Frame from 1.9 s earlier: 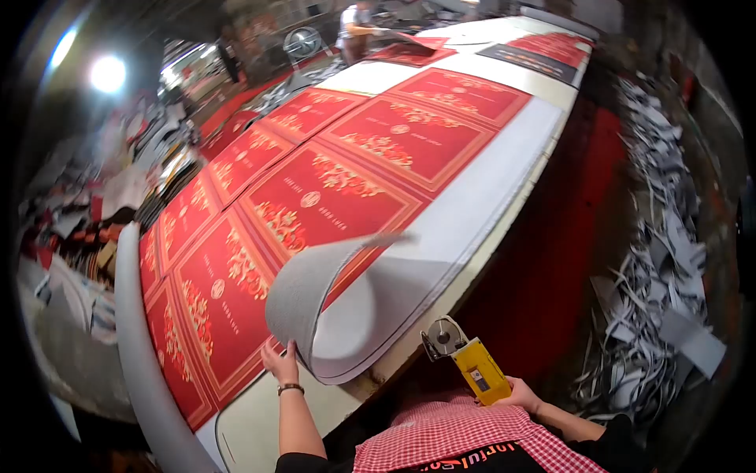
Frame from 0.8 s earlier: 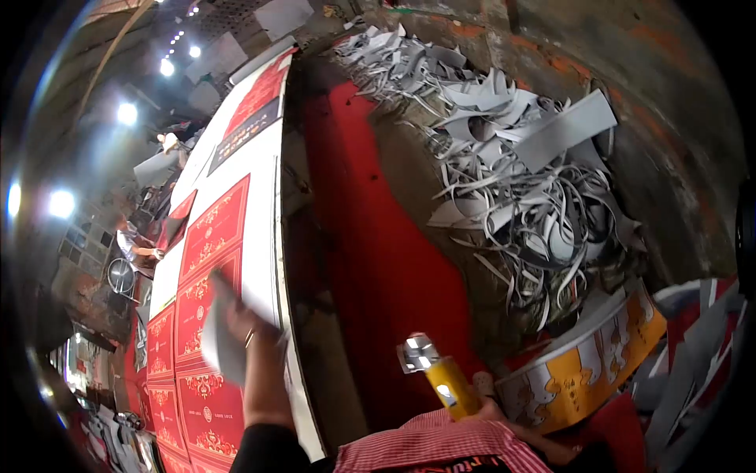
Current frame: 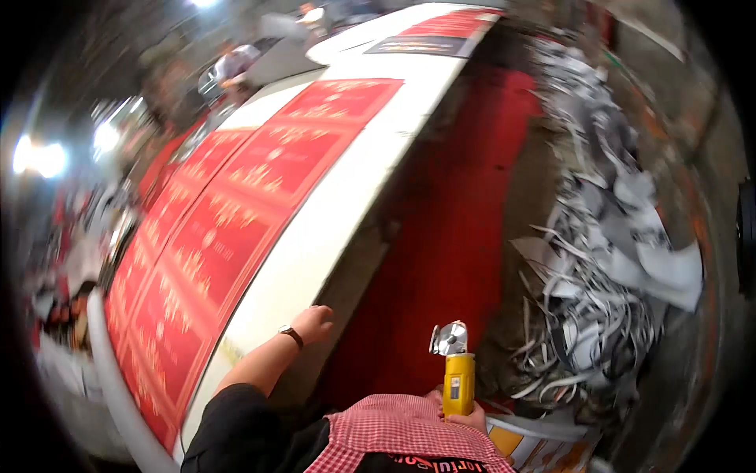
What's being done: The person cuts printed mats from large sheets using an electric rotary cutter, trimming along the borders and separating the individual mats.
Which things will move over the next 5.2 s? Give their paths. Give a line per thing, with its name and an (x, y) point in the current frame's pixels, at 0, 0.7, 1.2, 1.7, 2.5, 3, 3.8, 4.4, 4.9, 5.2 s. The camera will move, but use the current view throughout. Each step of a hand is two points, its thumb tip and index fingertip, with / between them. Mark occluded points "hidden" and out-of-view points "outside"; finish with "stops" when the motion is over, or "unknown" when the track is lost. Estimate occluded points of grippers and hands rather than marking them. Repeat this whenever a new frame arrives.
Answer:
yellow electric rotary cutter: (458, 376) (209, 421) (188, 442) (183, 444) (182, 438) (172, 423) (157, 399) (152, 385) (145, 373) (143, 364)
left hand: (332, 328)/(333, 315) (203, 465)/(198, 463) outside/(194, 472) (193, 471)/(189, 471) (191, 470)/(186, 471) (191, 470)/(186, 472) (192, 471)/(187, 472) (164, 431)/(158, 435) stops
right hand: (445, 418)/(448, 402) (219, 441)/(223, 436) (194, 455)/(199, 450) (190, 461)/(192, 455) (188, 456)/(192, 449) (180, 440)/(181, 434) (165, 414)/(166, 410) (159, 399)/(161, 395) (152, 386)/(153, 384) (150, 377)/(151, 375)

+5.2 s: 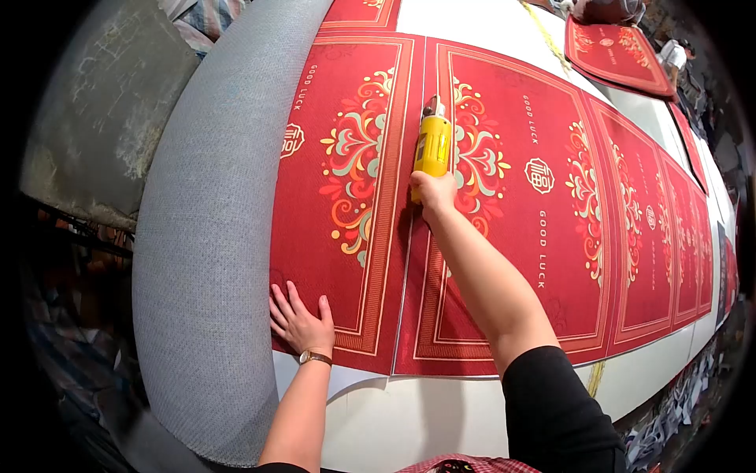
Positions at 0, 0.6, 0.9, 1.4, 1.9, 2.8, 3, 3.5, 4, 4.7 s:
yellow electric rotary cutter: (432, 144) (435, 89) (435, 70) (435, 46) (471, 103) (589, 427) (593, 435) (621, 434) (633, 443) (590, 452)
red sheet of printed Good Luck mats: (646, 218) (646, 218) (646, 218) (646, 218) (646, 218) (646, 218) (648, 225) (653, 237) (647, 261) (643, 263)
left hand: (319, 299)/(288, 283) (319, 301)/(287, 280) (319, 305)/(287, 281) (319, 306)/(287, 281) (322, 306)/(288, 282) (470, 345)/(452, 336) (497, 355)/(488, 359) (551, 398)/(541, 400) (489, 445)/(485, 448) (543, 446)/(562, 427)
right hand: (415, 177)/(421, 176) (418, 112)/(427, 115) (421, 91)/(429, 92) (422, 58)/(430, 60) (474, 135)/(458, 132) (574, 455)/(575, 443) (581, 460)/(580, 449) (610, 460)/(610, 447) (620, 470)/(622, 455) outside/(592, 461)

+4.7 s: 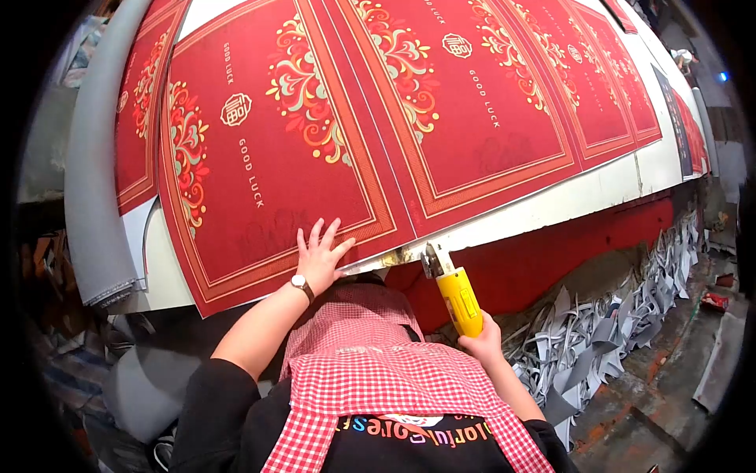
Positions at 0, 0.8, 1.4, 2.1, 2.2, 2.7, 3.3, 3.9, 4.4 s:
yellow electric rotary cutter: (457, 296) (439, 265) (418, 203) (389, 124) (385, 115) (361, 61) (341, 18) outside (374, 5)
left hand: (340, 272)/(352, 241) (334, 261)/(339, 234) (281, 112)/(264, 99) stops
right hand: (462, 336)/(469, 312) (441, 302)/(449, 280) (418, 243)/(428, 221) (388, 158)/(398, 142) (383, 148)/(394, 133) (360, 89)/(368, 80) (337, 39)/(346, 35) (323, 3)/(329, 1) (381, 22)/(369, 27)

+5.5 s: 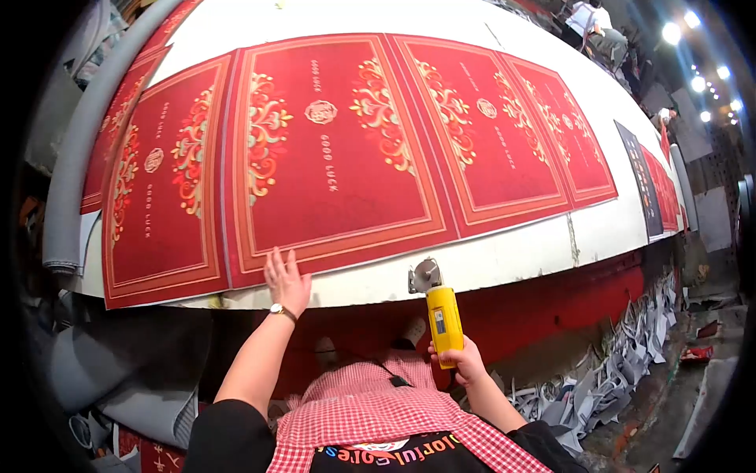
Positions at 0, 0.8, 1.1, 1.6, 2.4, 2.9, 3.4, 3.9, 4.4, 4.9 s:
yellow electric rotary cutter: (443, 319) (490, 283) (485, 271) (473, 235) (452, 169) (437, 126) (420, 89) (407, 60) (397, 38) (483, 128)
left hand: (308, 276)/(288, 249) (374, 259)/(332, 232) unknown
right hand: (441, 354)/(439, 336) (492, 313)/(495, 298) (488, 300)/(491, 285) (475, 265)/(478, 254) (452, 194)/(455, 187) (435, 148)/(438, 143) (418, 108)/(421, 106) (402, 74)/(405, 75) (394, 50)/(396, 51) (496, 144)/(481, 143)

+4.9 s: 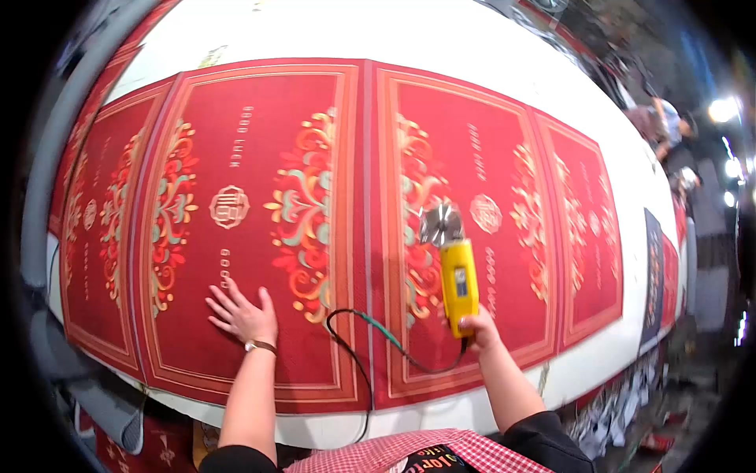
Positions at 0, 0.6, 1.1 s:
yellow electric rotary cutter: (457, 279) (549, 424) (565, 427)
left hand: (258, 291)/(224, 277) (493, 392)/(501, 374) (510, 371)/(516, 357)
right hand: (462, 321)/(447, 299) (538, 448)/(535, 434) (559, 448)/(557, 436)

